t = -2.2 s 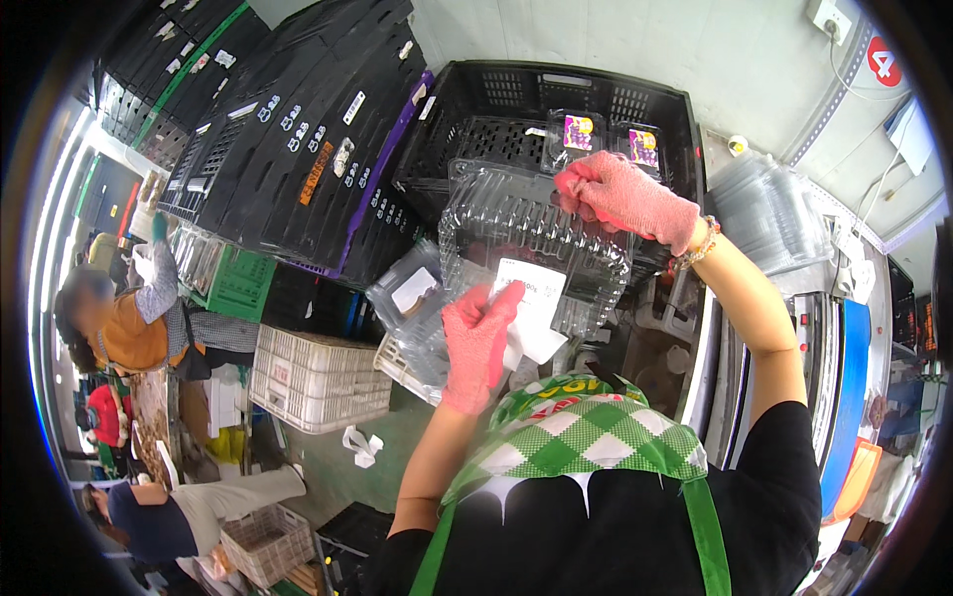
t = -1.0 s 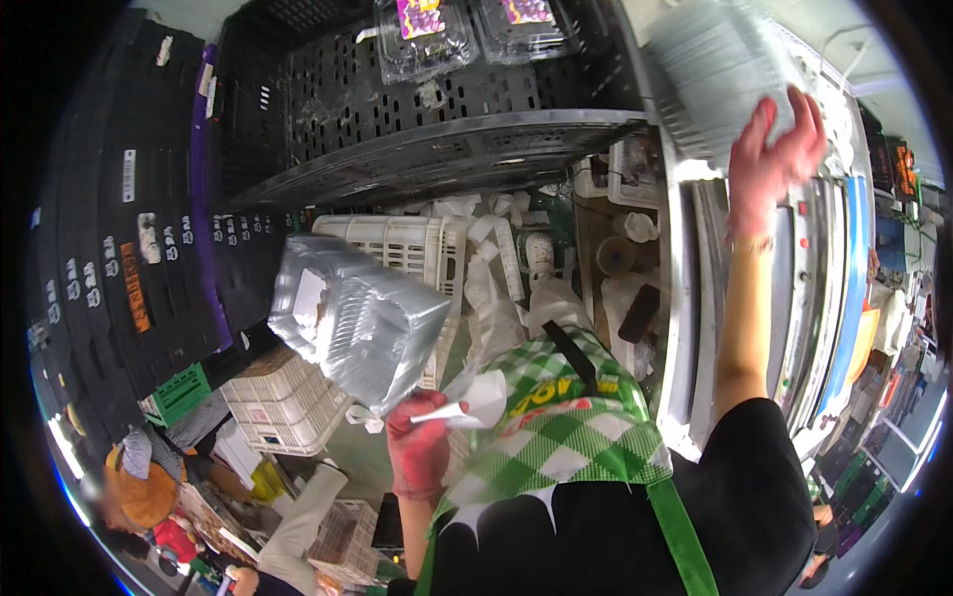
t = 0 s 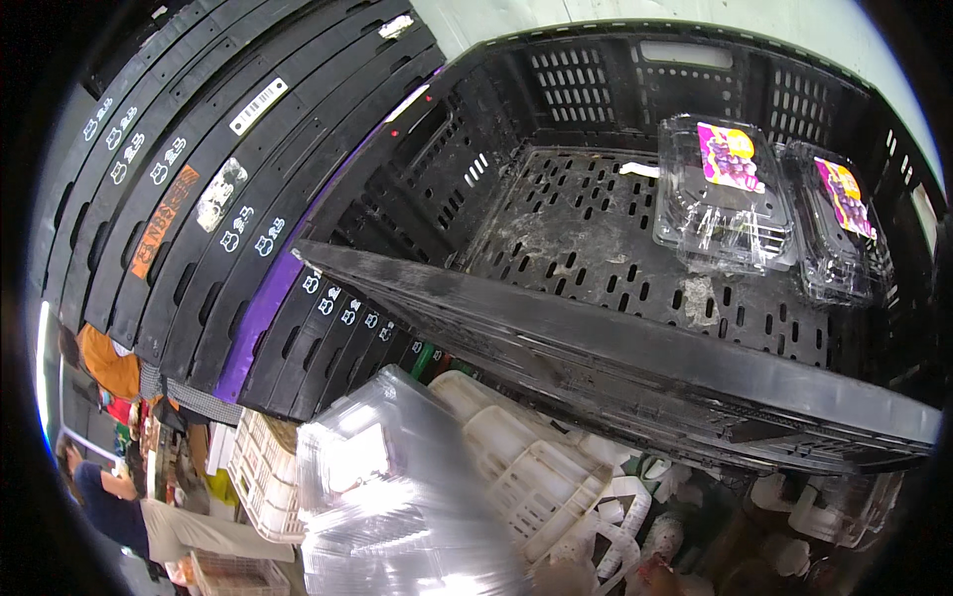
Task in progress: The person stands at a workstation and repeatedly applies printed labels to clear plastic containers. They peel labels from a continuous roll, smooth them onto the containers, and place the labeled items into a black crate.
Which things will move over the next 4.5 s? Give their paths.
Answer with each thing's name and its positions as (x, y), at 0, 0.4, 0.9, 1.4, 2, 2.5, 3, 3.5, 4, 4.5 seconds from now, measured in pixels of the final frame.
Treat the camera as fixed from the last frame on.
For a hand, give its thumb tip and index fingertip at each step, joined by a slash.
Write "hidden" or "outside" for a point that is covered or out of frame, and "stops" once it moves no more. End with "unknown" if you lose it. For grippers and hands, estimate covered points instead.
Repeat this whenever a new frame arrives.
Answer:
clear plastic clamshell container: hidden (680, 509) outside hidden hidden hidden hidden hidden hidden hidden
clear plastic clamshell container: (395, 499) (395, 499) (395, 499) (395, 499) (395, 499) (395, 499) (395, 499) (394, 514) (390, 520) (351, 533)
right hand: (654, 540)/(660, 540) (677, 530)/(684, 528) unknown

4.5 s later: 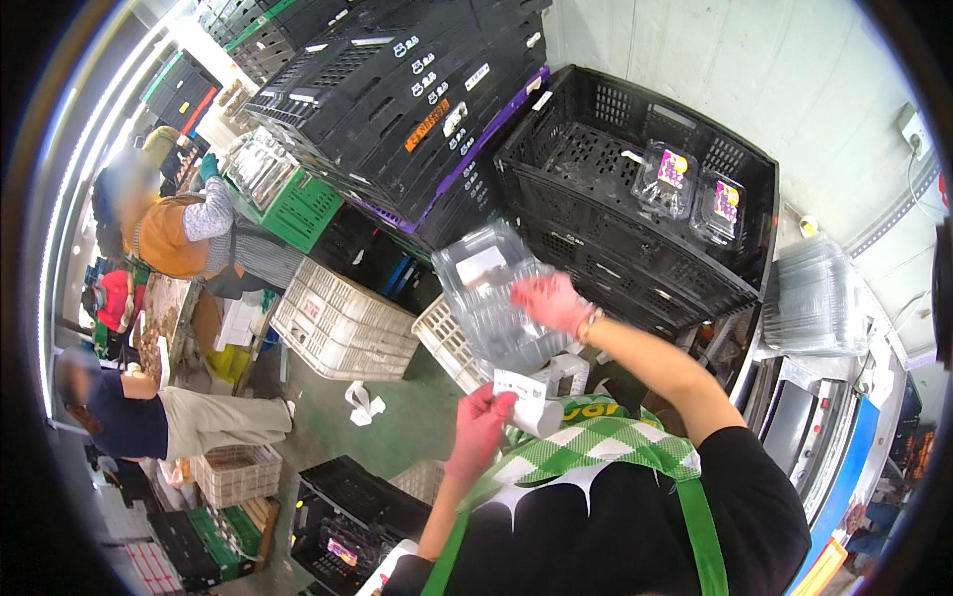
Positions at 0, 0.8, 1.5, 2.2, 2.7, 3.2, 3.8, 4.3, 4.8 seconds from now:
strip of white printed labels: (526, 402) (622, 317) (608, 349) (587, 396) (535, 414) (514, 375) (613, 325) (589, 349) (572, 382)
clear plastic clamshell container: (499, 295) (644, 263) (889, 202) (816, 293) (816, 293) (816, 293) (816, 293) (816, 293) hidden
clear plastic clamshell container: hidden (512, 288) (512, 288) (512, 288) (497, 297) (519, 228) (642, 271) (864, 193) (818, 290)
left hand: (512, 396)/(519, 391) (608, 302)/(600, 321) (587, 337)/(593, 313) (535, 387)/(540, 385) (508, 423)/(508, 409) (504, 368)/(513, 365) (599, 315)/(587, 335) (568, 344)/(569, 315) (542, 377)/(545, 363)
right hand: (521, 303)/(521, 299) (685, 204)/(675, 219) (920, 261)/(915, 246) (724, 286)/(729, 266) (524, 347)/(528, 345) (555, 212)/(559, 219) (676, 204)/(668, 223) (911, 238)/(911, 227) (816, 269)/(824, 268)

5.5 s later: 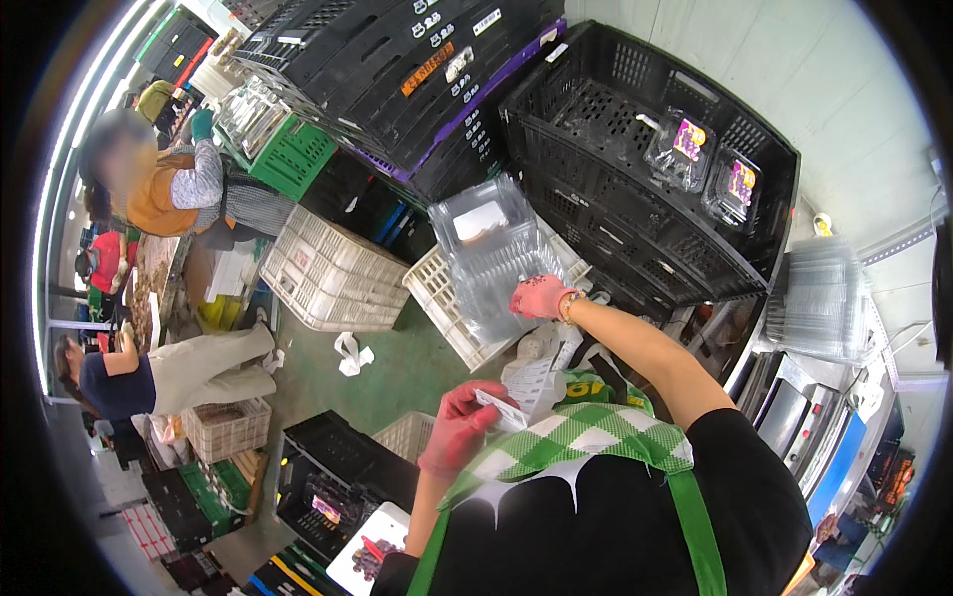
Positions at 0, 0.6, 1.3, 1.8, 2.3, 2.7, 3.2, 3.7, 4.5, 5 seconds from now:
strip of white printed labels: (517, 402) (568, 310) (615, 322) (573, 329) (564, 346) (528, 395) (506, 403) (514, 386) (579, 302) (580, 344)
clear plastic clamshell container: (496, 256) (623, 252) (738, 249) (839, 310) (824, 300) stops
clear plastic clamshell container: hidden (497, 251) (497, 251) (497, 251) (497, 251) (497, 262) (497, 258) (497, 259) (594, 241) (661, 168)
left hand: (495, 408)/(505, 398) (546, 301)/(543, 320) (611, 290)/(611, 294) (555, 325)/(556, 285) (526, 334)/(526, 314) (508, 397)/(507, 390) (477, 413)/(499, 399) (492, 384)/(503, 376) (565, 284)/(565, 292) (574, 302)/(578, 298)
right hand: (513, 309)/(521, 308) (655, 170)/(647, 196) (784, 218)/(769, 223) (867, 290)/(864, 300) (762, 262)/(775, 250) (519, 324)/(524, 315) (525, 312)/(526, 311) (514, 282)/(519, 279) (640, 174)/(633, 202) (802, 190)/(786, 167)

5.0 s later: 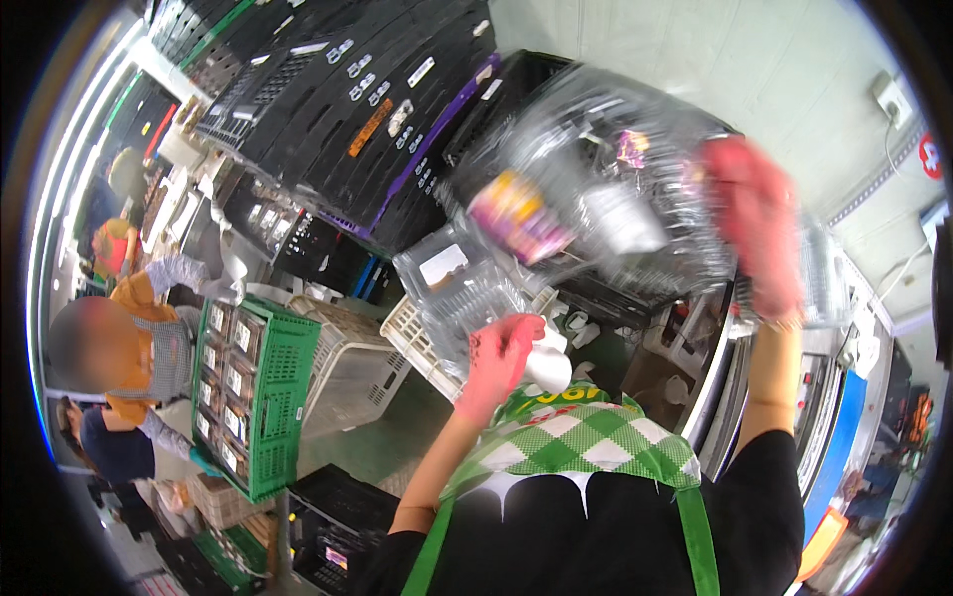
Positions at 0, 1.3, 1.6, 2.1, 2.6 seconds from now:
strip of white printed labels: (545, 365) (534, 380) (556, 382) (556, 380) (521, 399)
clear plastic clamshell container: (596, 186) (793, 279) (793, 279) (791, 269) (785, 292)
left hand: (533, 327)/(538, 322) (525, 382)/(526, 356) (514, 400)/(516, 387) (535, 384)/(544, 367) (519, 401)/(527, 394)
right hand: (735, 177)/(715, 158) (856, 305)/(861, 303) (850, 299)/(847, 298) (828, 256)/(821, 261) (630, 261)/(622, 246)

